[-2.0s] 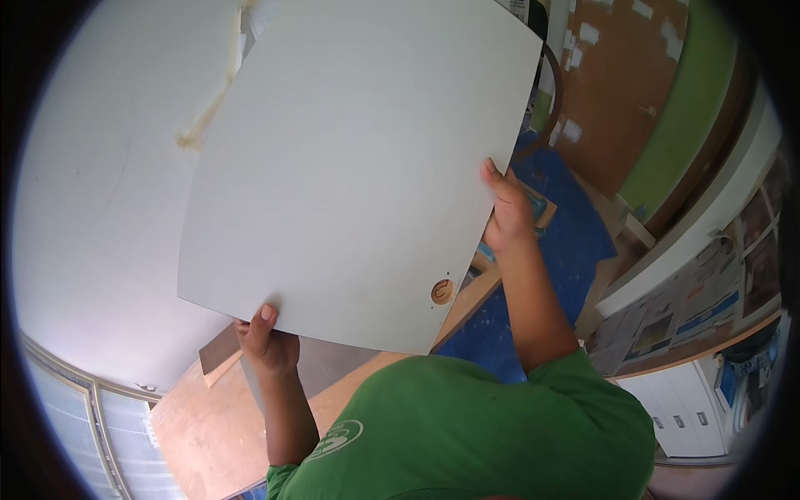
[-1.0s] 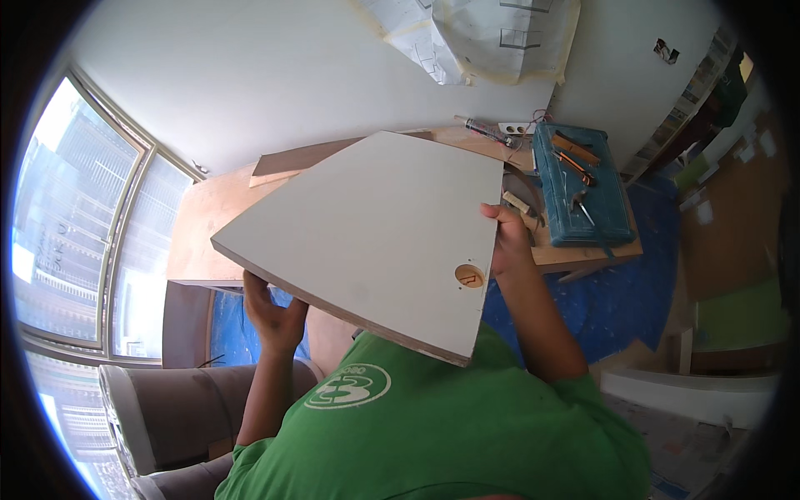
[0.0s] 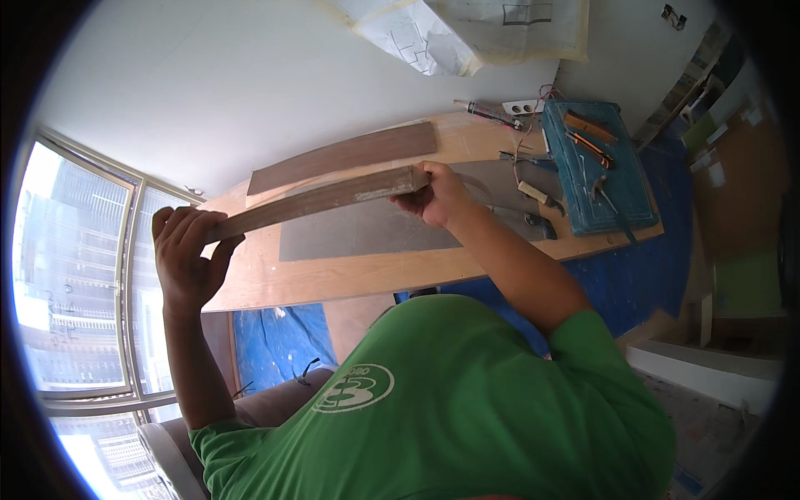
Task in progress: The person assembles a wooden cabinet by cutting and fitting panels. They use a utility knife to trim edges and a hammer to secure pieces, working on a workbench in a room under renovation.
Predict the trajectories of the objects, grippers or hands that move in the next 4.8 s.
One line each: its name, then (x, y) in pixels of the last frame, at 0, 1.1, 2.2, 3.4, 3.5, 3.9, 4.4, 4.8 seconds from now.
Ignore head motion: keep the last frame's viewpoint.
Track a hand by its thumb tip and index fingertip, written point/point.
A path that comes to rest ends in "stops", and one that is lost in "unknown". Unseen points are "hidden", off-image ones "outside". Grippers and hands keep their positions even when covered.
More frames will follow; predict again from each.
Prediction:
wood-grain cabinet door panel with white back: (328, 200) (291, 109) (311, 112) (353, 132) stops
left hand: (235, 233)/(220, 223) (246, 99)/(246, 90) (279, 63)/(271, 52) (486, 331)/(485, 322) (503, 330)/(499, 328) (578, 293)/(569, 289) (629, 290)/(624, 298) (688, 280)/(677, 287)
right hand: (413, 165)/(401, 173) (363, 114)/(353, 136) (472, 274)/(480, 284) (566, 378)/(565, 381) (579, 370)/(576, 372) (627, 337)/(624, 337) (634, 360)/(627, 364) (688, 326)/(681, 330)

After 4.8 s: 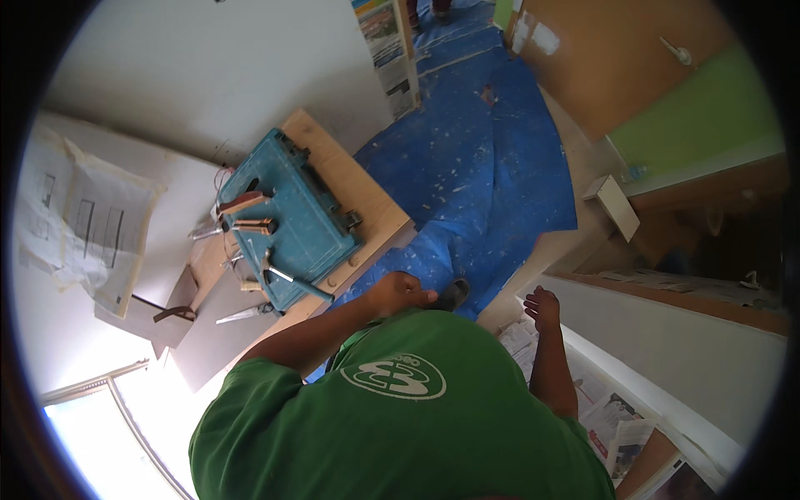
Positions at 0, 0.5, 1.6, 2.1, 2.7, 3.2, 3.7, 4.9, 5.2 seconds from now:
left hand: (427, 293)/(418, 305) (538, 190)/(552, 206) (550, 36)/(556, 36) outside unknown
right hand: (538, 286)/(533, 291) (577, 262)/(573, 267) (537, 82)/(539, 87) (573, 127)/(578, 131) (578, 136)/(581, 142) (565, 120)/(567, 123) (575, 130)/(579, 135) (576, 128)/(580, 131) (531, 86)/(534, 90)

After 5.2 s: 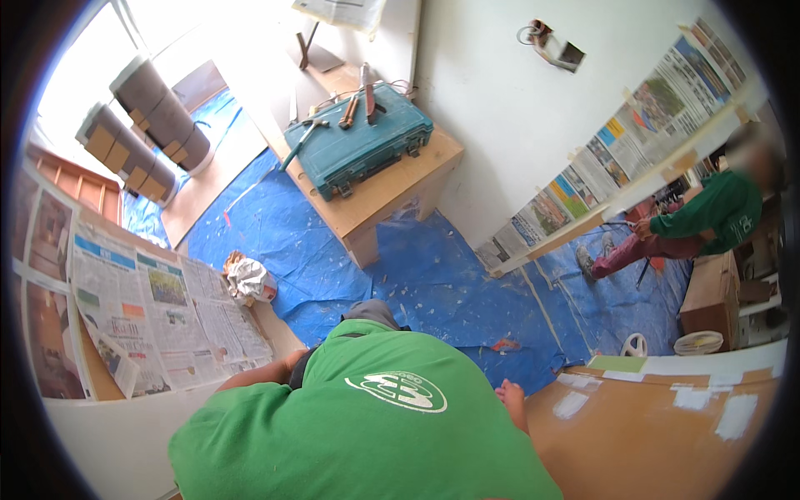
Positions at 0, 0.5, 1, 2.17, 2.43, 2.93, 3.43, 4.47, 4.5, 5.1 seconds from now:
orange and black utility knife: (350, 110) (350, 110) (350, 110) (350, 110) (350, 110) (350, 110) (350, 110) (281, 66) (276, 61) (257, 44)
left hand: (319, 355)/(328, 364) (299, 312)/(304, 337) (247, 252)/(242, 265) (201, 217)/(196, 225) (187, 179)/(186, 183) (193, 170)/(193, 172) (192, 151)/(190, 155) (206, 145)/(204, 150) (206, 142)/(205, 147) (211, 127)/(212, 132)
right hand: (504, 381)/(502, 385) (450, 377)/(454, 386) (362, 262)/(368, 269) (274, 150)/(279, 156) (273, 152)/(277, 159) (277, 131)/(281, 137) (334, 106)/(339, 109) (277, 73)/(288, 75) (271, 69)/(281, 70) (258, 50)/(259, 57)

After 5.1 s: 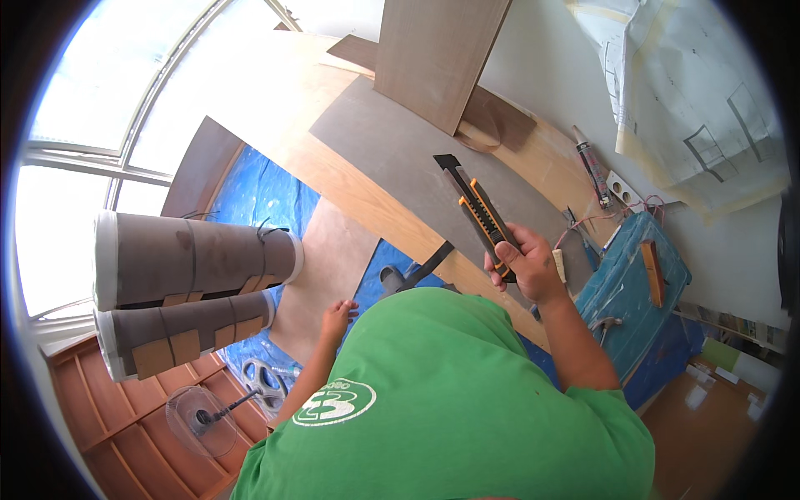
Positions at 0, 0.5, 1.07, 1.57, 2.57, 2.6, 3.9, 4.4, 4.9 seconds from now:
orange and black utility knife: (482, 219) (462, 238) (427, 232) (429, 240) (422, 233) (421, 233) (521, 197) (549, 52) (550, 35)
left hand: (350, 302)/(355, 304) (431, 197)/(430, 188) (385, 181)/(389, 187) (388, 179)/(393, 189) (402, 182)/(406, 193) (404, 182)/(407, 194) (368, 241)/(386, 252) (359, 138)/(362, 153) (409, 1)/(399, 1)
right hand: (500, 241)/(489, 239) (481, 251)/(478, 250) (449, 252)/(457, 252) (444, 249)/(444, 251) (427, 229)/(434, 243) (429, 230)/(436, 245) (503, 191)/(506, 191) (535, 35)/(540, 36) (538, 12)/(551, 25)

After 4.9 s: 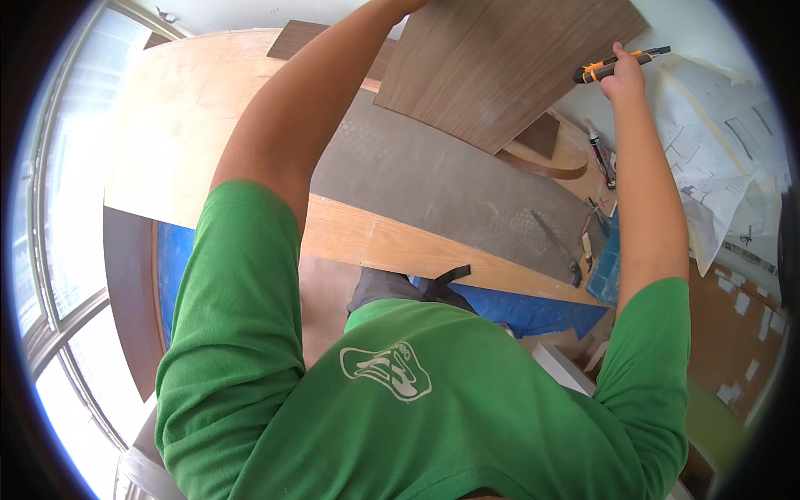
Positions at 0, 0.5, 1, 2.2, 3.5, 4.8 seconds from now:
wood-grain cabinet door panel with white back: (494, 60) (503, 60) (517, 113) (443, 246) (551, 329) (562, 343)
orange and black utility knife: (619, 65) (631, 91) (642, 191) (573, 286) (505, 335) (455, 327)
left hand: outside outside (382, 13)/outside (118, 180)/(227, 90) (625, 311)/(610, 285) (628, 355)/(598, 348)
right hand: (617, 41)/(616, 49) (634, 65)/(628, 66) (654, 166)/(644, 158) (577, 276)/(569, 254) (487, 338)/(486, 326) (459, 325)/(444, 321)

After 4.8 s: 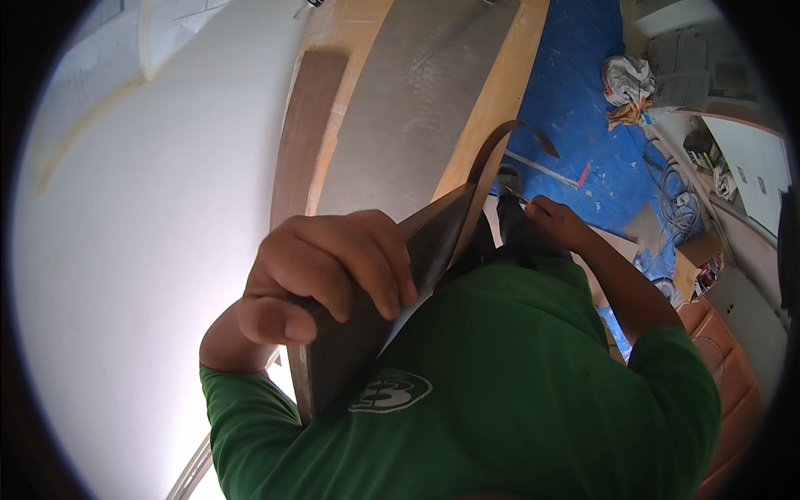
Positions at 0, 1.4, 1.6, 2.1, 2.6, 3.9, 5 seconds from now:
wood-grain cabinet door panel with white back: (381, 306) (351, 193) (354, 182) (356, 179) (360, 181) (365, 181) (365, 175)
orange and black utility knife: (535, 207) (507, 194) (507, 195) (506, 196) (512, 199) (502, 195) (504, 196)
left hand: (305, 331)/(338, 322) (228, 200)/(310, 243) (235, 199)/(313, 237) (253, 192)/(317, 238) (258, 191)/(318, 238) (251, 211)/(323, 223) (256, 205)/(325, 215)
right hand: (527, 210)/(529, 212) (499, 194)/(518, 206) (499, 196)/(521, 207) (499, 197)/(519, 206) (508, 200)/(529, 209) (495, 196)/(509, 205) (500, 198)/(515, 208)

